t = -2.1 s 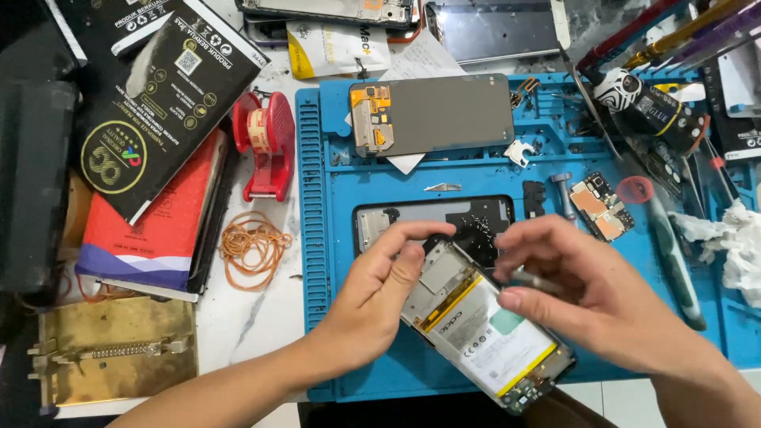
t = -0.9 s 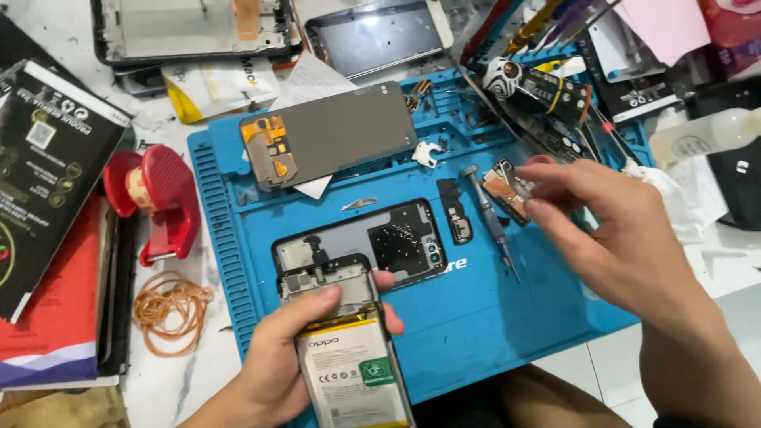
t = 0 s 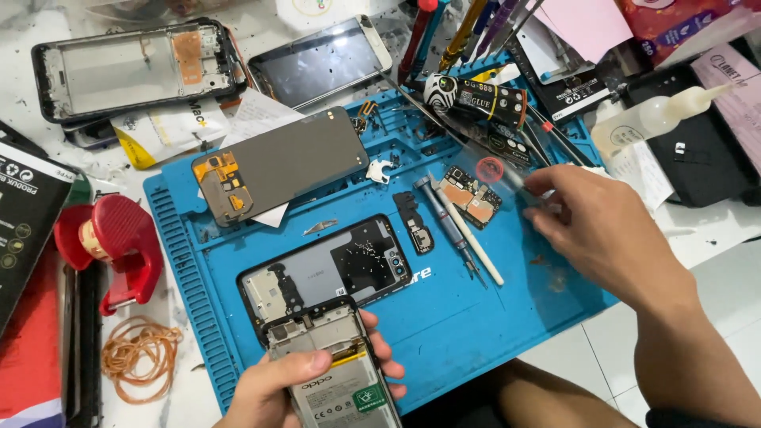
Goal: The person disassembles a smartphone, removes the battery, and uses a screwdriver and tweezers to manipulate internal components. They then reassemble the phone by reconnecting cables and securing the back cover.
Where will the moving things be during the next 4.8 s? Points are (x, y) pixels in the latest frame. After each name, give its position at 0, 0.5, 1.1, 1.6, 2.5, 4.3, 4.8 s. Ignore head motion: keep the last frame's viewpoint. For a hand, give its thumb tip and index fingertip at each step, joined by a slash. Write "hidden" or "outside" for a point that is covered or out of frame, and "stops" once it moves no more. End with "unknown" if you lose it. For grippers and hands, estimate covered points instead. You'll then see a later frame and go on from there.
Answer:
opened phone chassis with Oppo battery: (337, 390) (331, 384) (327, 381) (328, 381) (326, 381) (320, 378) (307, 380)
green and white toothbrush: (537, 202) (583, 181) (657, 134) (538, 174) (699, 81) hidden (448, 247)
clear plastic film with red round sticker: (490, 170) (517, 161) (498, 160) (499, 144) (500, 112) (565, 61) hidden
left hand: (326, 347)/(372, 318) (325, 346)/(370, 316) (324, 344)/(371, 314) (323, 346)/(370, 314) (319, 343)/(366, 314) (308, 338)/(358, 311) (228, 289)/(346, 287)
right hand: (532, 216)/(526, 193) (608, 203)/(582, 168) (657, 162)/(657, 113) (499, 194)/(505, 151) (646, 88)/(662, 46) unknown

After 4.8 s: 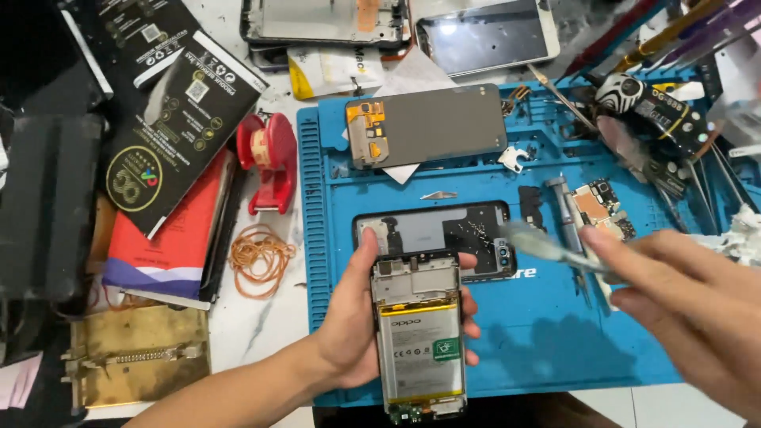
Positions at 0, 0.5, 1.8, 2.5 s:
green and white toothbrush: (577, 259) (486, 278) (492, 287) (482, 275)
left hand: (370, 230)/(475, 264) (394, 240)/(478, 256) (392, 238)/(482, 256) (385, 236)/(478, 256)
right hand: (627, 293)/(588, 221) (522, 294)/(470, 264) (534, 302)/(493, 284) (541, 281)/(495, 264)

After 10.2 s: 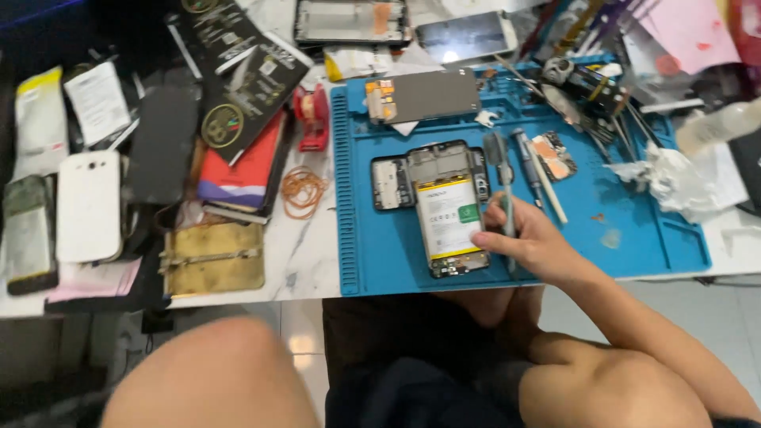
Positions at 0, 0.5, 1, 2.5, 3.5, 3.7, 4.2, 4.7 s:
opened phone chassis with Oppo battery: (448, 209) (444, 208) (451, 190) (386, 144) (376, 132) stops
green and white toothbrush: (505, 200) (501, 198) (509, 188) (461, 195) (473, 187) (484, 174) (474, 180) (491, 172)
right hand: (476, 238)/(504, 225) (474, 237)/(497, 222) (477, 222)/(508, 213) (519, 194)/(474, 182) (520, 193)/(481, 175) (537, 177)/(493, 161) (506, 186)/(479, 167) (541, 172)/(503, 157)

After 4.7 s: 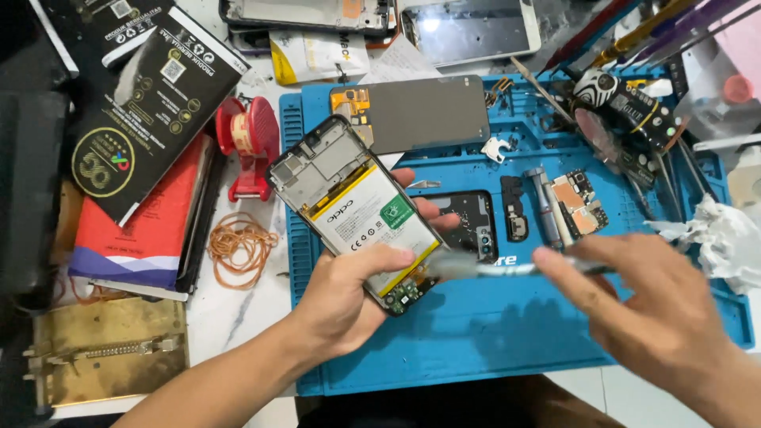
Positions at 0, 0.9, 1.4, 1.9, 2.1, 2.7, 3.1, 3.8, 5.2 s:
opened phone chassis with Oppo battery: (359, 215) (413, 262) (421, 269) (428, 300) (431, 307) (411, 275) (403, 268) (404, 261) (410, 267)
green and white toothbrush: (523, 267) (579, 180) (590, 209) stops
left hand: (413, 253)/(411, 177) (449, 282)/(477, 249) (462, 321)/(484, 288) (467, 352)/(452, 248) (464, 343)/(471, 281) (446, 315)/(461, 233) (448, 317)/(447, 227) (445, 311)/(450, 228) (450, 329)/(469, 260)
right hand: (587, 262)/(543, 252) (572, 215)/(592, 203) (451, 250)/(457, 236) (453, 266)/(461, 273) (457, 270)/(458, 269) (481, 280)/(470, 266) (449, 285)/(449, 259) (448, 283)/(445, 255) (455, 290)/(456, 278)

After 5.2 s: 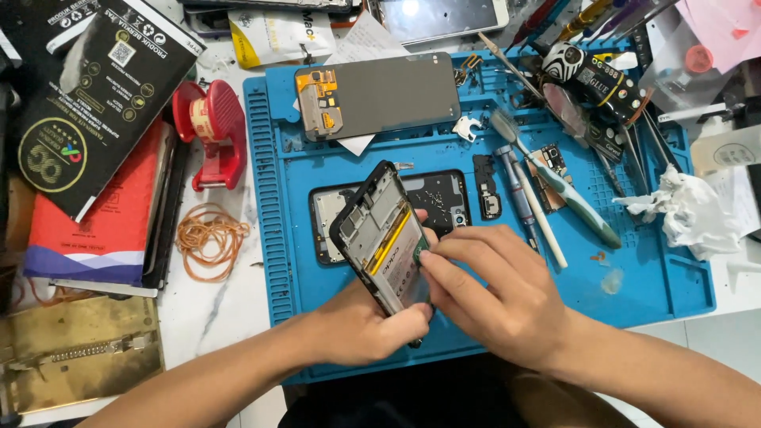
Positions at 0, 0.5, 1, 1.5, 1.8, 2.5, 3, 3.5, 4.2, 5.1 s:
opened phone chassis with Oppo battery: (384, 250) (394, 256) (374, 251) (386, 269) (387, 271) (387, 288) (387, 278) (380, 260) (384, 287) (389, 263)
left hand: (427, 309)/(444, 240) (430, 319)/(417, 318) (433, 310)/(442, 279) (431, 309)/(416, 232) (431, 306)/(420, 228) (438, 308)/(434, 252) (427, 310)/(423, 239) (421, 294)/(409, 221) (430, 303)/(407, 232) (428, 301)/(421, 232)
right hand: (429, 270)/(429, 258) (437, 258)/(443, 255) (423, 253)/(426, 241) (437, 229)/(434, 232) (420, 273)/(426, 218) (424, 243)/(423, 242) (436, 228)/(437, 235) (443, 256)/(448, 229) (439, 241)/(441, 231) (465, 255)/(461, 254)

